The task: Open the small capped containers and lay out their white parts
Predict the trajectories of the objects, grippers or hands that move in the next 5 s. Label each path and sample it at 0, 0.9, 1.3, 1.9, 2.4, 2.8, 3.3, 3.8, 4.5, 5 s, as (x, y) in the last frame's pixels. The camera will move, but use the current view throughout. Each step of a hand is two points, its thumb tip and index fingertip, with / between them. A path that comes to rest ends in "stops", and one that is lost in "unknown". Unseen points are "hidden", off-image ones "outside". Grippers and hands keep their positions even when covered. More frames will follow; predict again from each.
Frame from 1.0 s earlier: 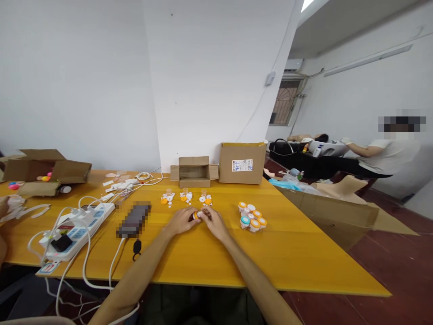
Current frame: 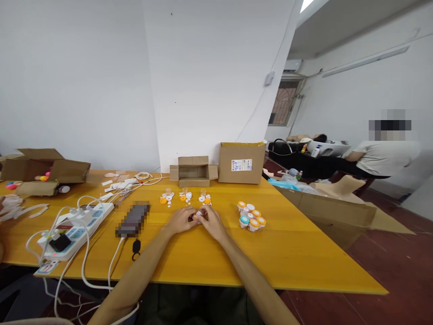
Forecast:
right hand: (196, 216)/(195, 213) (196, 214)/(196, 206) (195, 214)/(195, 206) (198, 215)/(194, 209) (196, 215)/(194, 207) (196, 216)/(195, 203) (196, 216)/(195, 206) (196, 215)/(198, 211) (197, 213)/(198, 214) (197, 216)/(193, 212)

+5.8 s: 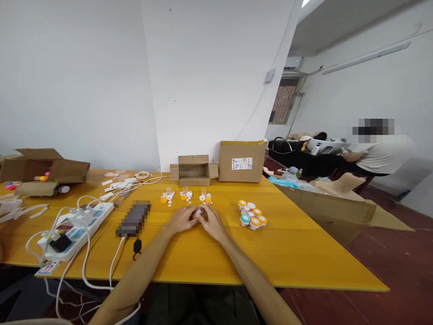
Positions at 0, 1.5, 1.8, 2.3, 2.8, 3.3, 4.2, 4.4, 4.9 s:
clear plastic cup: hidden (210, 211) (212, 210) (220, 208) (223, 198) stops
right hand: (198, 215)/(195, 211) (207, 214)/(206, 209) (209, 215)/(208, 210) (216, 211)/(215, 204) (206, 208)/(206, 204) (199, 215)/(197, 217) (200, 218)/(197, 220) (200, 218)/(197, 221) (201, 212)/(198, 215)

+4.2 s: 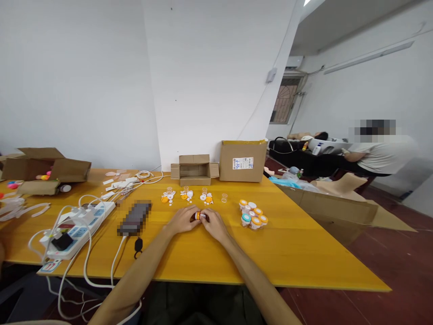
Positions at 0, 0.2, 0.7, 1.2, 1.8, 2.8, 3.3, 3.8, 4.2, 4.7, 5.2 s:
right hand: (201, 217)/(198, 220) (201, 217)/(198, 220) (202, 212)/(199, 214) (203, 213)/(202, 215) (200, 217)/(199, 219) (201, 211)/(202, 219) stops

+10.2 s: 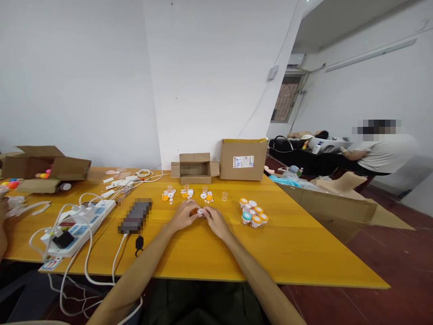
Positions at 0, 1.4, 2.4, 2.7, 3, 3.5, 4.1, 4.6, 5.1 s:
right hand: (200, 210)/(200, 217) (201, 211)/(201, 218) (202, 209)/(203, 219) (201, 208)/(202, 219) (201, 207)/(202, 219) (202, 207)/(201, 218) (202, 206)/(203, 219) (208, 205)/(207, 212) (210, 210)/(209, 213)

